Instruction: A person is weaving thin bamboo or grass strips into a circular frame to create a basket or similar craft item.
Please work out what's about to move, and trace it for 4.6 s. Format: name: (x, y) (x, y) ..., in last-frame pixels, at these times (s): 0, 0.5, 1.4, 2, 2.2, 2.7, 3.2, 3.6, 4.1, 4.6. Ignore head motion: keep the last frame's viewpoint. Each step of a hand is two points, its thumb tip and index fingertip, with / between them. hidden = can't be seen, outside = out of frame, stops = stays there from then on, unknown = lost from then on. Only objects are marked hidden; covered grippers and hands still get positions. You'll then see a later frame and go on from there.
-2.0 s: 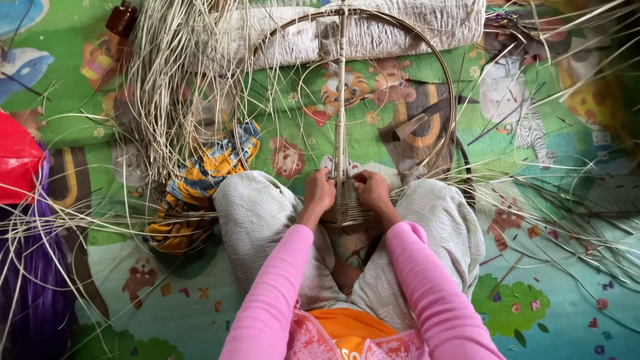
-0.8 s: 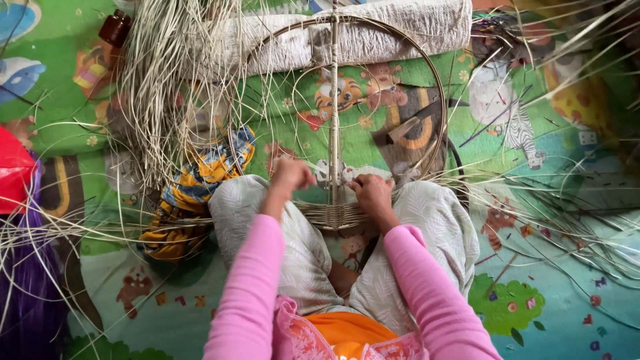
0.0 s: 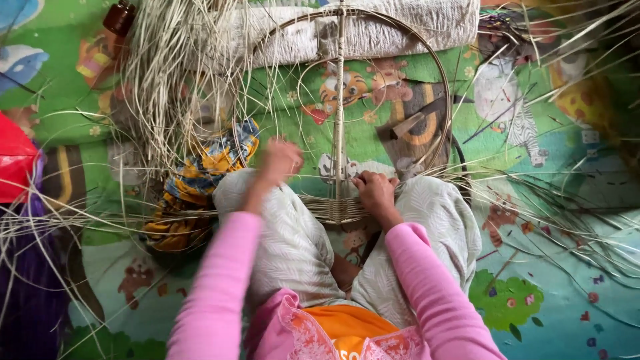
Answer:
thin pale weaving strip: (320, 175) (330, 176) (336, 197) (341, 189) (341, 190) (339, 195) (340, 195) (344, 195) stops
left hand: (296, 157)/(299, 164) (304, 174)/(303, 176) outside/(16, 158) (324, 185)/(322, 193) (324, 189)/(324, 193) (309, 180)/(311, 182) (310, 182)/(312, 186) (326, 186)/(328, 189) (316, 190)/(318, 195) (318, 192)/(319, 195)
right hand: (352, 180)/(357, 183) (352, 181)/(359, 184) (356, 189)/(363, 191) (356, 189)/(363, 191) (358, 188)/(364, 191) (365, 187)/(370, 191) (365, 190)/(371, 193) (366, 188)/(372, 192) (368, 193)/(374, 196) (383, 190)/(390, 193)

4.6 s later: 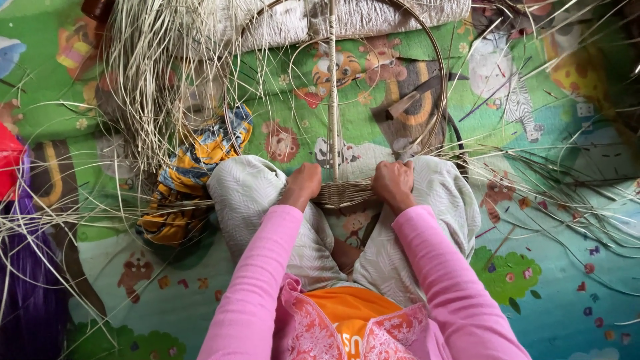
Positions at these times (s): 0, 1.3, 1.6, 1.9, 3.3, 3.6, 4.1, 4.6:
thin pale weaving strip: hidden hidden hidden hidden (234, 102) (297, 162) (281, 173) (344, 170)
left hand: (312, 180)/(313, 183) (319, 171)/(319, 160) (318, 173)/(318, 162) (317, 168)/(317, 158) (241, 109)/(244, 109) (290, 160)/(289, 160) (99, 164)/(105, 167) (334, 174)/(341, 170)
right hand: (378, 176)/(384, 179) (340, 176)/(343, 153) (338, 179)/(341, 156) (344, 171)/(348, 155) (343, 177)/(347, 179) (315, 178)/(312, 166) (437, 148)/(438, 146) (353, 174)/(354, 173)

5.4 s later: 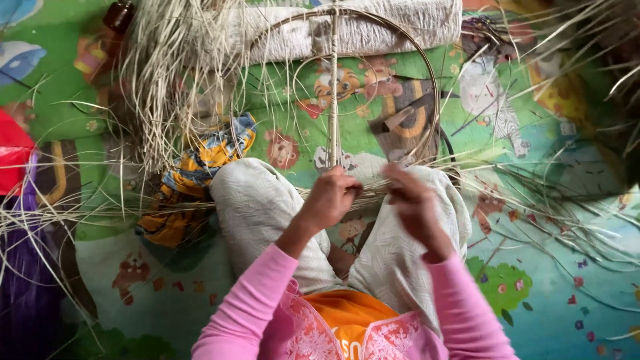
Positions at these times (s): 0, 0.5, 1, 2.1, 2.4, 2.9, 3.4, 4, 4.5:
thin pale weaving strip: (375, 186) (376, 190) (409, 193) (388, 181) (363, 193) (383, 186) (369, 182) (389, 194) (363, 176)
left hand: (356, 192)/(360, 191) (367, 194)/(366, 198) (340, 214)/(341, 214) (336, 187)/(332, 194) (360, 193)/(354, 198) (332, 197)/(328, 206) (353, 186)/(363, 177) (360, 219)/(360, 220) (204, 177)/(206, 169)
right hand: (396, 194)/(390, 169) (378, 190)/(380, 188) (494, 176)/(496, 176) (424, 189)/(433, 164) (368, 197)/(362, 192) (425, 173)/(424, 170) (375, 187)/(373, 184) (422, 172)/(424, 169) (485, 190)/(489, 190)

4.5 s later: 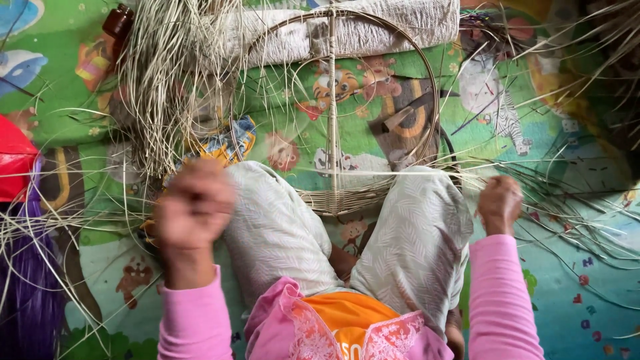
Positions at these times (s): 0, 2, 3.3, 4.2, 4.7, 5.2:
thin pale weaving strip: (360, 173) (434, 189) (396, 197) (392, 209) (421, 200) (398, 198)
left hand: (196, 178)/(198, 170) (295, 157)/(294, 158) (248, 151)/(248, 156) (364, 203)/(360, 205) (273, 167)/(270, 168) (217, 158)/(216, 166)
right hand: (486, 185)/(490, 184) (632, 203)/(631, 186) (565, 213)/(548, 214) (429, 196)/(431, 217) (622, 231)/(601, 231) (619, 168)/(613, 156)

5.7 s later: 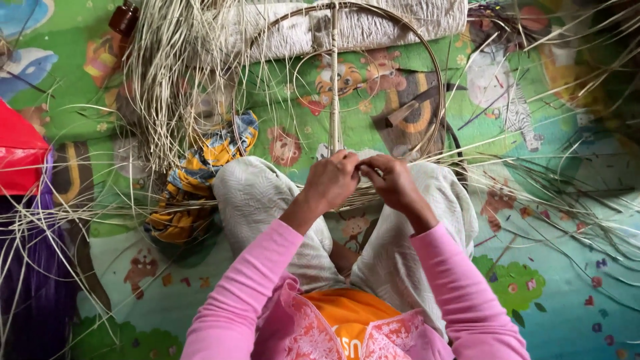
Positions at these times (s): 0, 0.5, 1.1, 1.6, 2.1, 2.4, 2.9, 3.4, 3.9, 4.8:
thin pale weaving strip: (358, 165) (344, 168) (352, 184) (350, 182) (352, 183) (349, 181) (347, 175) (347, 176) (343, 176) (336, 176)
left hand: (356, 170)/(353, 168) (311, 171)/(309, 167) (337, 195)/(341, 178) (340, 195)/(341, 177) (339, 193)/(342, 177) (338, 192)/(341, 177) (341, 171)/(321, 156) (338, 176)/(334, 172) stops
right hand: (361, 170)/(359, 167) (364, 173)/(366, 171) (363, 174)/(360, 175) (356, 177)/(353, 177) (363, 177)/(356, 178) (357, 176)/(352, 178) (362, 177)/(355, 180) (358, 179)/(351, 180) (355, 177)/(348, 180) (341, 177)/(346, 179)

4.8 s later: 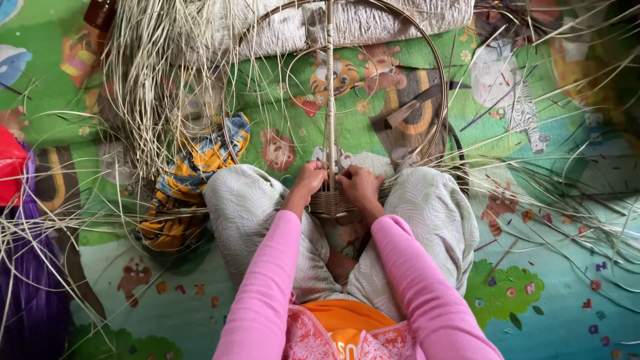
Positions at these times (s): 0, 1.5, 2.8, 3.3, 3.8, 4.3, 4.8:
left hand: (331, 178)/(332, 170) (317, 178)/(324, 176) (299, 179)/(300, 176) (331, 189)/(335, 189) (329, 197)/(331, 190) (320, 183)/(327, 180) (318, 191)/(321, 179)
right hand: (338, 178)/(343, 179) (347, 181)/(347, 181) (348, 186)/(347, 186) (348, 189)/(348, 187) (344, 192)/(343, 168) stops

